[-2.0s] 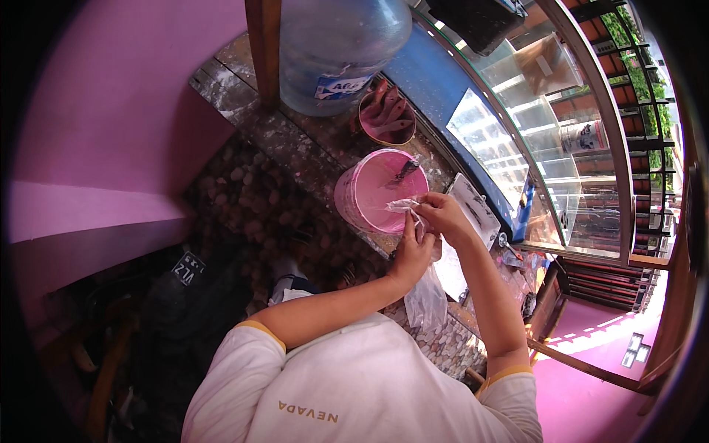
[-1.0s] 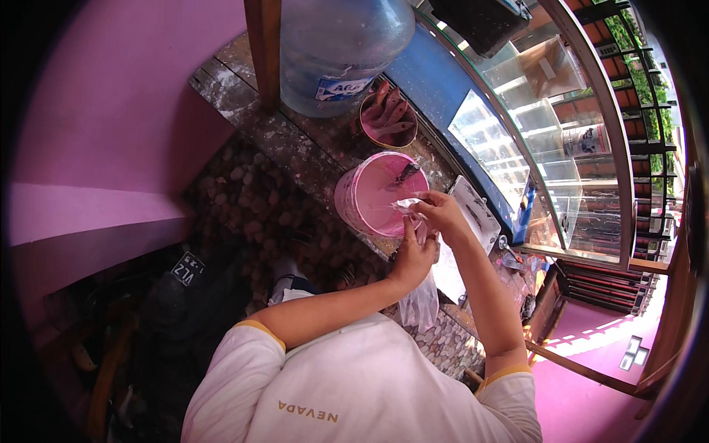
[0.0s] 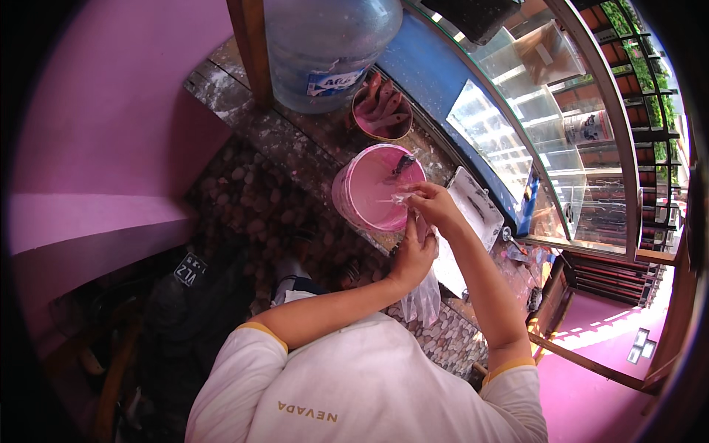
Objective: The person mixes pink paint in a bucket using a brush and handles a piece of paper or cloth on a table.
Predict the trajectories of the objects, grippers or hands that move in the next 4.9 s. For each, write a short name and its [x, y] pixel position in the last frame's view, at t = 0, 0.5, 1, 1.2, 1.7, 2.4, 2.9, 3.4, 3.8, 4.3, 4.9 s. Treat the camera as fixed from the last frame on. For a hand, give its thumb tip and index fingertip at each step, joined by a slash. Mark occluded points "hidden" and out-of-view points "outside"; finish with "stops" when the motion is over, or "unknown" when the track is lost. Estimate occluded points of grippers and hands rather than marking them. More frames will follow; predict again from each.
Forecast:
clear plastic bag: [423, 238] [423, 238] [424, 240] [424, 239] [417, 240] [416, 236] [416, 238] [461, 239] [505, 225] [487, 230] [487, 230]
left hand: [433, 233]/[409, 206] [432, 235]/[409, 203] [433, 238]/[409, 205] [433, 237]/[411, 207] [431, 237]/[410, 207] [429, 236]/[409, 205] [426, 238]/[409, 207] [463, 252]/[452, 215] [498, 234]/[507, 203] [422, 162]/[419, 150] [372, 100]/[364, 100]
right hand: [406, 199]/[402, 195] [402, 202]/[404, 199] [404, 201]/[406, 198] [403, 201]/[405, 198] [400, 203]/[401, 199] [401, 199]/[404, 188] [404, 200]/[405, 194] [484, 211]/[485, 206] [525, 222]/[527, 221] [496, 237]/[505, 236] [365, 131]/[363, 133]

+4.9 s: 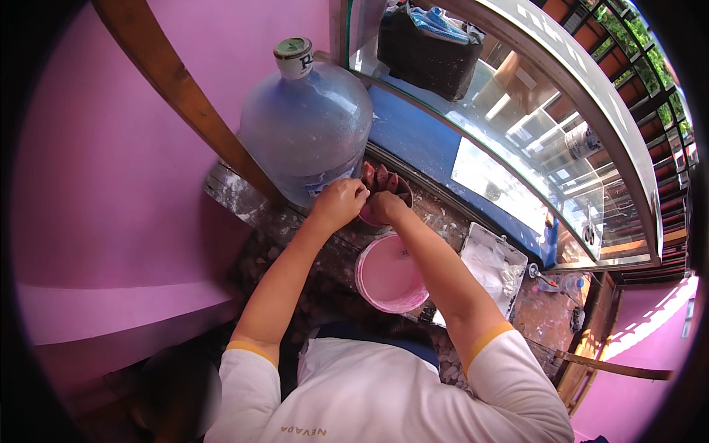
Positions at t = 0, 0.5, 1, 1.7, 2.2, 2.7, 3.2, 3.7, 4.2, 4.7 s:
left hand: [368, 191]/[361, 190] [344, 203]/[340, 205] [336, 204]/[333, 207] [340, 206]/[336, 209] [376, 208]/[373, 204] [370, 211]/[378, 188] [373, 216]/[387, 196] [367, 218]/[382, 198] [376, 198]/[373, 200] [377, 195]/[372, 196]
right hand: [376, 209]/[375, 210] [374, 217]/[379, 213] [365, 217]/[370, 218] [374, 207]/[372, 196] [391, 204]/[387, 202] [404, 189]/[402, 185] [405, 189]/[401, 185] [403, 190]/[398, 189] [373, 210]/[372, 209] [381, 209]/[383, 209]

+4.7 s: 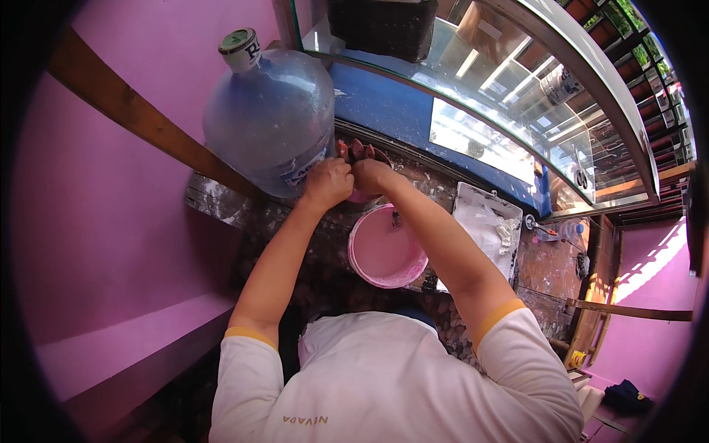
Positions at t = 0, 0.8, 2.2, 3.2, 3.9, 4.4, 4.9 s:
plastic bucket of pink paint: [388, 246] [382, 244] [396, 255] [415, 267] [415, 272] stops
dark-handled paint brush: [395, 220] [390, 218] [396, 241] [422, 264] [410, 256] [421, 272] [404, 255]
left hand: [348, 173]/[344, 176] [342, 232]/[342, 230] [370, 250]/[366, 234] [389, 267]/[382, 249] [388, 268]/[384, 250] stops
right hand: [356, 187]/[359, 186] [394, 228]/[390, 210] [401, 249]/[408, 243] [424, 274]/[429, 268] [417, 261]/[422, 256] [420, 276]/[428, 272] [412, 260]/[418, 257]

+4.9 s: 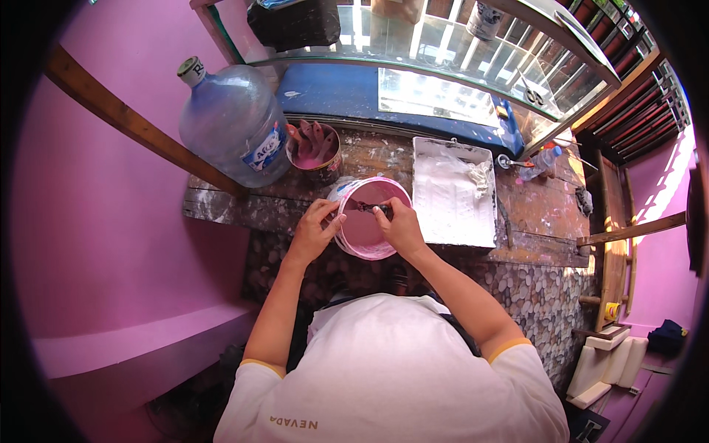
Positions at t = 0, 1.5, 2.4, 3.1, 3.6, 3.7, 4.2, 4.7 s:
dark-handled paint brush: [369, 207] [391, 225] [386, 224] [395, 217] [399, 216] [402, 212] [406, 207] [395, 213]
right hand: [378, 210]/[385, 209] [394, 230]/[401, 226] [394, 227]/[403, 226] [398, 223]/[406, 219] [415, 212]/[417, 218] [421, 210]/[423, 215] [427, 213]/[433, 207] [397, 218]/[406, 215]

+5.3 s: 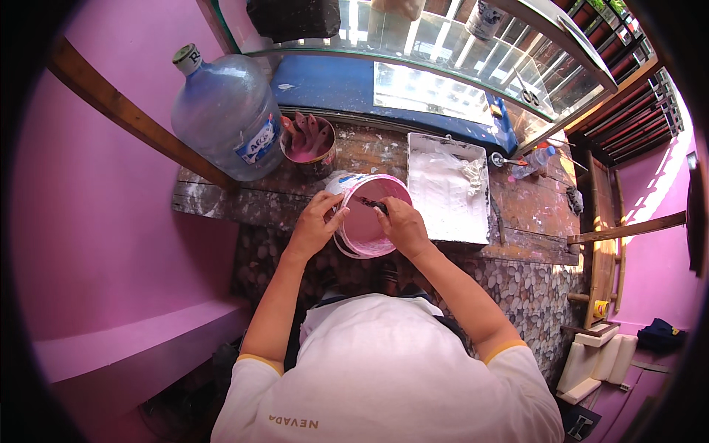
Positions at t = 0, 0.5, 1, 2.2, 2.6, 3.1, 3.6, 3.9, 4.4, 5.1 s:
dark-handled paint brush: [372, 204] [371, 223] [389, 207] [361, 222] [380, 224] [389, 208] [381, 226] [389, 205] [378, 216] [379, 217]
right hand: [378, 212]/[385, 206] [377, 227]/[386, 223] [394, 217]/[402, 215] [366, 228]/[374, 221] [389, 228]/[397, 222] [395, 217]/[402, 214] [386, 228]/[397, 224] [391, 213]/[403, 208] [389, 219]/[400, 218] [388, 220]/[399, 220]

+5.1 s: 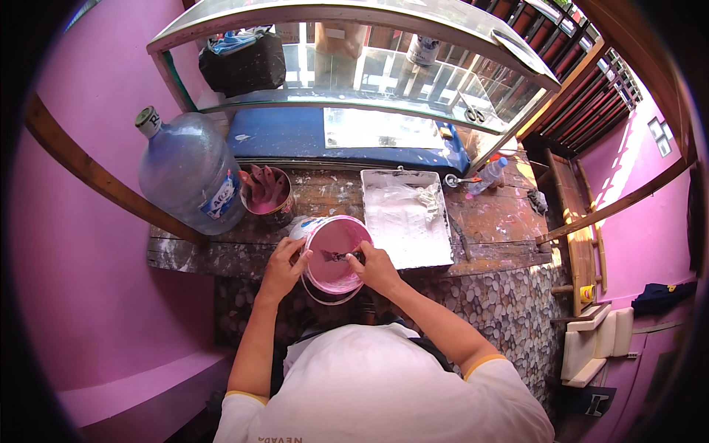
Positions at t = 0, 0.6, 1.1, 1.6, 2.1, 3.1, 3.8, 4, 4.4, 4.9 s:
dark-handled paint brush: [341, 257] [340, 266] [350, 254] [344, 245] [334, 264] [338, 250] [338, 234] [319, 245] [342, 240] [326, 258]
right hand: [350, 258]/[361, 256] [348, 264]/[357, 262] [354, 258]/[363, 252] [351, 251]/[361, 248] [343, 264]/[353, 263] [341, 259]/[347, 253] [339, 242]/[346, 237] [322, 254]/[326, 245] [344, 246]/[351, 242] [330, 262]/[333, 252]

